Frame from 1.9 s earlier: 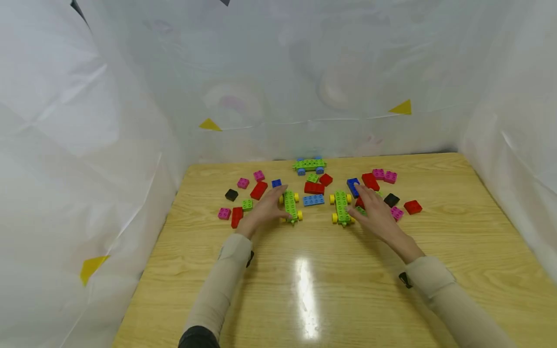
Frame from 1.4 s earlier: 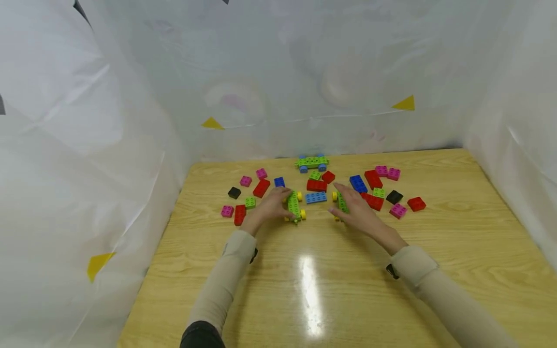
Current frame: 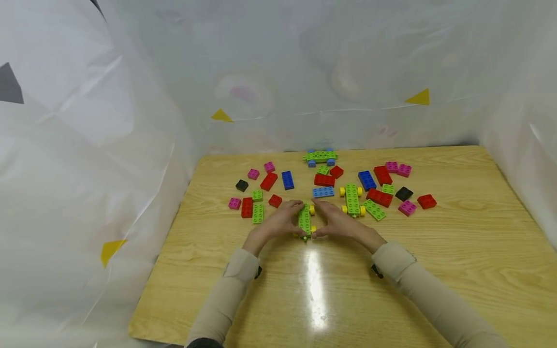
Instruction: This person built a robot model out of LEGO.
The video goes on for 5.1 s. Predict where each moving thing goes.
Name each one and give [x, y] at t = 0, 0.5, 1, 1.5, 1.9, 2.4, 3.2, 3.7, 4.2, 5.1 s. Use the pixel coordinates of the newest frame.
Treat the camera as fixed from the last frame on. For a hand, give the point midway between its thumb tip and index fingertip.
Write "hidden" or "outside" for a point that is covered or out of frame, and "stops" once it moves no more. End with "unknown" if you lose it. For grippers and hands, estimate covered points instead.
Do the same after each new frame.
green LEGO car base with yellow wheels: [305, 221] [304, 225] [306, 231] [310, 233] stops
small pink square LEGO brick: [234, 203] [234, 203] [234, 203] [234, 203] [234, 203] [234, 203] [234, 203] [235, 205] [235, 202] [257, 200]
left hand: [308, 218] [308, 222] [310, 227] [313, 229] [312, 227] [277, 211] [239, 202] [240, 205] [240, 202] [263, 201]
right hand: [314, 217] [312, 223] [312, 227] [314, 228] stops

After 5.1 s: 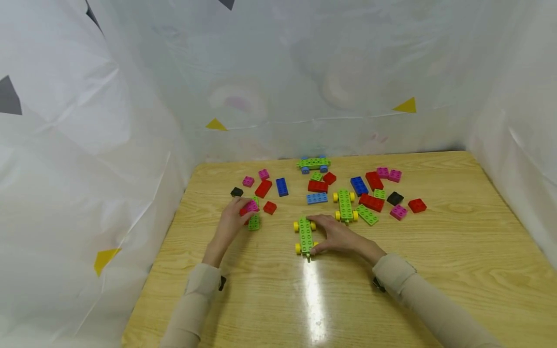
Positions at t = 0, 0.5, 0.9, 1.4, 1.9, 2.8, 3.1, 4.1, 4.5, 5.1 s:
small pink square LEGO brick: [252, 206] [281, 215] [293, 221] [300, 225] [303, 225] stops
left hand: [257, 207] [287, 217] [300, 223] [308, 226] stops

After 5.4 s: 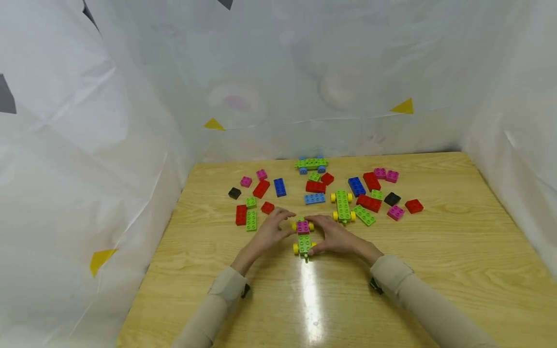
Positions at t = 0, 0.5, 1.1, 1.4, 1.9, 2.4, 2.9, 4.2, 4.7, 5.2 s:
lime green 2x4 LEGO plate: [252, 221] [252, 221] [252, 221] [252, 220] [253, 222] [257, 221] [266, 218] [282, 219] [291, 221] [298, 225]
left hand: [297, 223] [266, 213] [257, 216] [258, 218] [259, 220] [264, 221] [271, 219] [288, 219] [297, 222] [303, 225]

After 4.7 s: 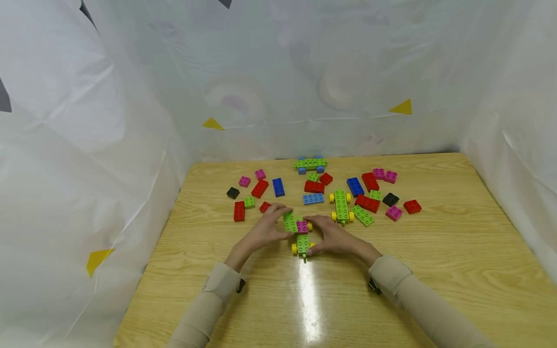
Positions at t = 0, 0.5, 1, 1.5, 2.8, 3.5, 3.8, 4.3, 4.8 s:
lime green 2x4 LEGO plate: [290, 221] [296, 225] [300, 225] stops
left hand: [295, 222] [302, 225] [305, 225] stops

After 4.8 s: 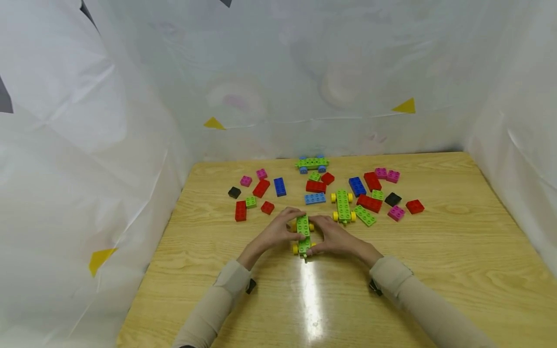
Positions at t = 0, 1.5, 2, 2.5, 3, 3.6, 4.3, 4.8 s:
small red square LEGO brick: [267, 208] [267, 208] [267, 208] [269, 208] [269, 209] [275, 206] [296, 214] [298, 218]
left hand: [308, 225] [300, 213] [273, 208] [274, 210] [273, 210] [281, 206] [302, 215] [304, 218]

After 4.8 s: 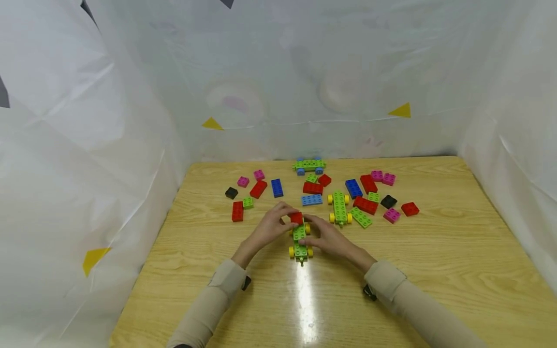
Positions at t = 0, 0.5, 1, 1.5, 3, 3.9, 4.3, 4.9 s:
green LEGO car base with yellow wheels: [300, 241] [300, 241] [300, 241] [300, 242] [300, 243] [296, 240] [294, 235] [284, 226]
lime green 2x4 LEGO plate: [299, 231] [299, 231] [299, 231] [299, 231] [299, 231] [296, 230] [293, 225] [283, 216]
small red square LEGO brick: [296, 218] [297, 219] [297, 220] [297, 219] [298, 222] [294, 218] [291, 213] [281, 204]
left hand: [302, 219] [302, 221] [303, 221] [303, 222] [303, 222] [299, 219] [296, 214] [286, 204]

